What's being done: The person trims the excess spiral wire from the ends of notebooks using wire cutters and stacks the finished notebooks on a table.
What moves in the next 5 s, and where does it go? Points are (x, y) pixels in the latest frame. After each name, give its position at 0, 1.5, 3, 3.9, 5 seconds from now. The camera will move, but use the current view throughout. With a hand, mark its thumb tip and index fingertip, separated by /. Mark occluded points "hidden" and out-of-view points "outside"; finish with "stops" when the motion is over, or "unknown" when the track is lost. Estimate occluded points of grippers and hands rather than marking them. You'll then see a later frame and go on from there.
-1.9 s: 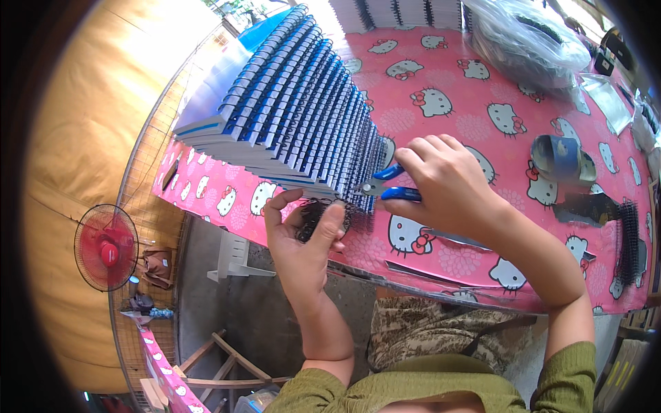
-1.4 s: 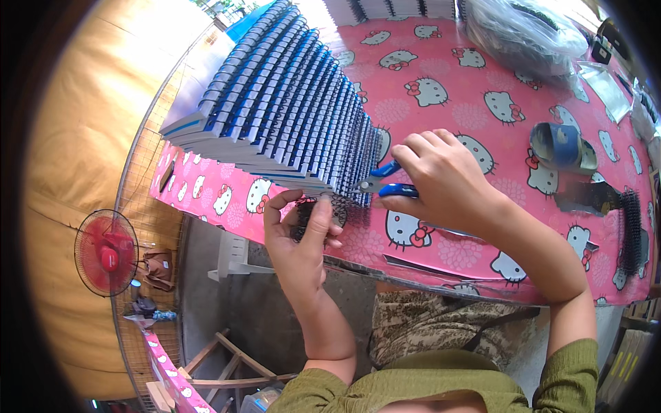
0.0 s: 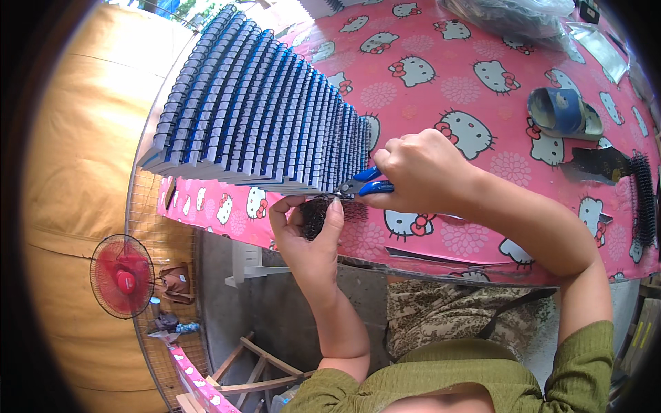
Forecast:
blue-handled wire cutters: (364, 185) (386, 181) (390, 186) (398, 185) (472, 139)
bunch of black spiral wire offcuts: (316, 217) (314, 224) (338, 219) (344, 230) hidden
left hand: (336, 202)/(299, 196) (338, 207)/(303, 202) (360, 208)/(328, 201) (364, 215)/(335, 211) outside
right hand: (373, 199)/(398, 173) (389, 197)/(410, 169) (394, 195)/(406, 166) (402, 188)/(420, 167) (472, 103)/(454, 141)

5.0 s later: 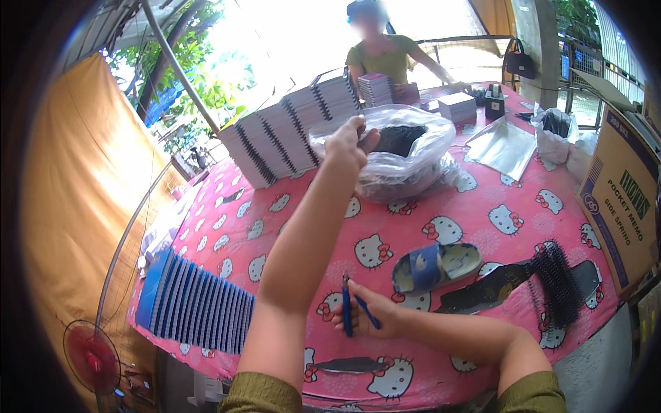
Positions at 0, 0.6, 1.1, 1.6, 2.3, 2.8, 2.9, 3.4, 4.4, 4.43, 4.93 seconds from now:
blue-handled wire cutters: (352, 307) (350, 310) (206, 319) (204, 326) (209, 328) (213, 326) (218, 328) (221, 324) (224, 335) (222, 336) (231, 331)
left hand: (364, 114)/(361, 124) (179, 245)/(150, 176) (189, 274)/(201, 253) (194, 294)/(192, 293) (195, 292)/(194, 296) (185, 285)/(196, 301) (189, 287)/(198, 300) (167, 270)/(197, 302) (193, 287)/(198, 303) stops
right hand: (352, 278)/(337, 311) (349, 300)/(343, 317) (214, 337)/(202, 305) (203, 330)/(214, 320) (214, 343)/(214, 316) (222, 341)/(210, 313) (219, 339)/(220, 317) (227, 338)/(218, 310) (219, 334)/(237, 335) (217, 331)/(237, 339) (229, 342)/(234, 323)

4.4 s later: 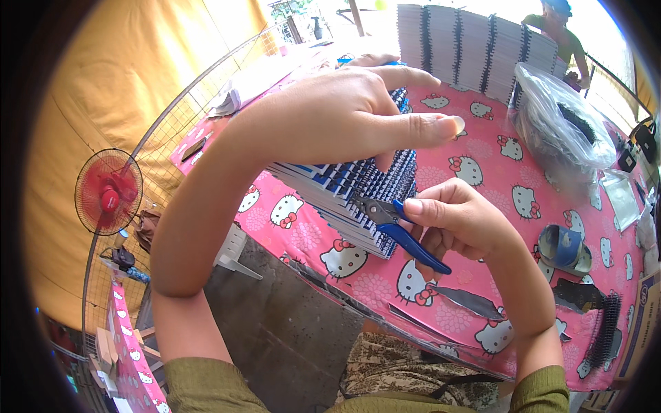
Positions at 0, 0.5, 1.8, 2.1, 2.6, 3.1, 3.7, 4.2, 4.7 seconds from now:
blue-handled wire cutters: (393, 220) (400, 216) (412, 222) (402, 219) (404, 225) (420, 234) (399, 238) (407, 232) (399, 236)
left hand: (441, 132)/(379, 156) (436, 131)/(380, 150) (482, 129)/(400, 148) (494, 132)/(401, 154) (492, 133)/(400, 142) (474, 146)/(389, 143) (447, 141)/(392, 152) (431, 139)/(385, 143) (432, 47)/(427, 42)
right hand: (407, 212)/(403, 230) (396, 233)/(404, 207) (414, 247)/(424, 200) (399, 236)/(412, 219) (406, 243)/(417, 207) (415, 255)/(421, 215) (395, 257)/(405, 234) (412, 253)/(417, 219) (407, 230)/(405, 247)

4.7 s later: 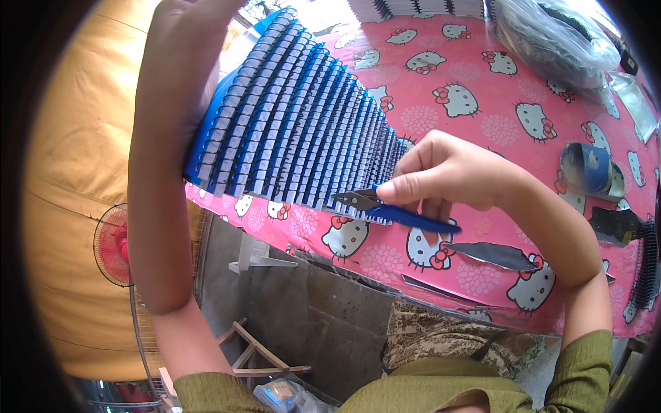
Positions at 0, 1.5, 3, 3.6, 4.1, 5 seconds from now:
blue-handled wire cutters: (380, 206) (397, 207) (388, 204) (387, 205) (393, 207) (391, 220)
left hand: outside (318, 5)/(304, 9) (293, 11)/(300, 19) (284, 24)/(288, 28) (281, 21)/(287, 24) (284, 26)/(292, 27)
right hand: (382, 199)/(395, 214) (402, 231)/(404, 192) (397, 218)/(398, 184) (405, 219)/(396, 178) (401, 231)/(407, 198) (386, 216)/(422, 228)

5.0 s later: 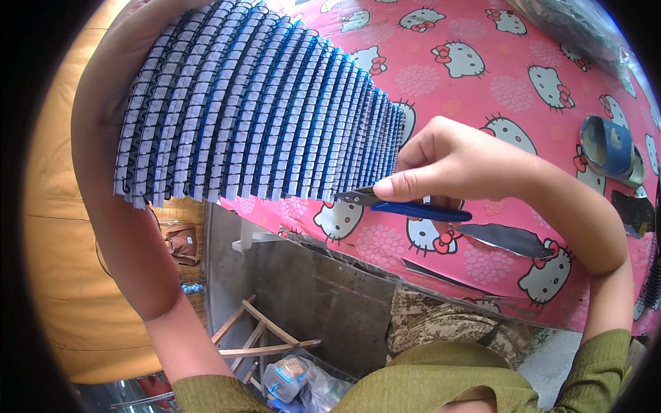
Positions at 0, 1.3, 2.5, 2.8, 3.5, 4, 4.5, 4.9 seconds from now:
blue-handled wire cutters: (388, 201) (396, 189) (396, 188) (394, 192) (394, 191) (414, 187) (406, 201) (402, 188)
left hand: outside outside outside outside outside (190, 3)/outside (197, 3)/outside outside
right hand: (381, 198)/(425, 208) (408, 210)/(407, 172) (408, 211)/(411, 174) (396, 211)/(417, 192) (398, 210)/(416, 188) (426, 200)/(424, 163) (402, 199)/(425, 194) (417, 203)/(419, 169)

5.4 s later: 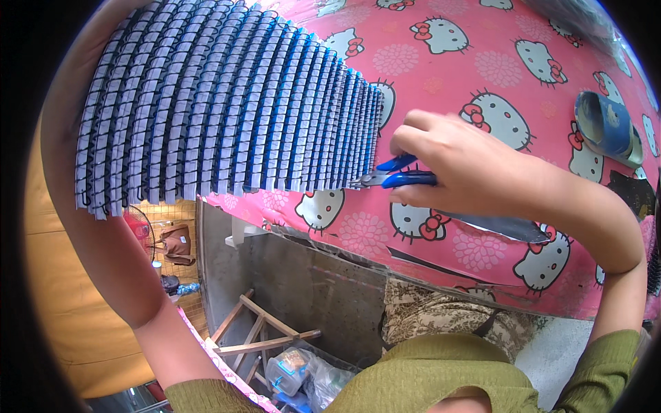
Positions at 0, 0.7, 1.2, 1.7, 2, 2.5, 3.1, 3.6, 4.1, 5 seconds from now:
blue-handled wire cutters: (390, 176) (398, 186) (395, 177) (395, 175) (397, 173) (402, 183) (398, 181) (393, 180) (404, 172) (412, 177)
left hand: (171, 1)/outside (176, 8)/(194, 3) (181, 2)/outside outside outside outside outside outside outside/(212, 0) (200, 0)/(219, 1)
right hand: (402, 191)/(412, 158) (381, 175)/(419, 178) (411, 190)/(402, 158) (410, 193)/(414, 155) (408, 186)/(407, 149) (386, 182)/(423, 170) (410, 193)/(402, 162) (406, 192)/(410, 166) (418, 184)/(412, 149) (423, 190)/(418, 158)

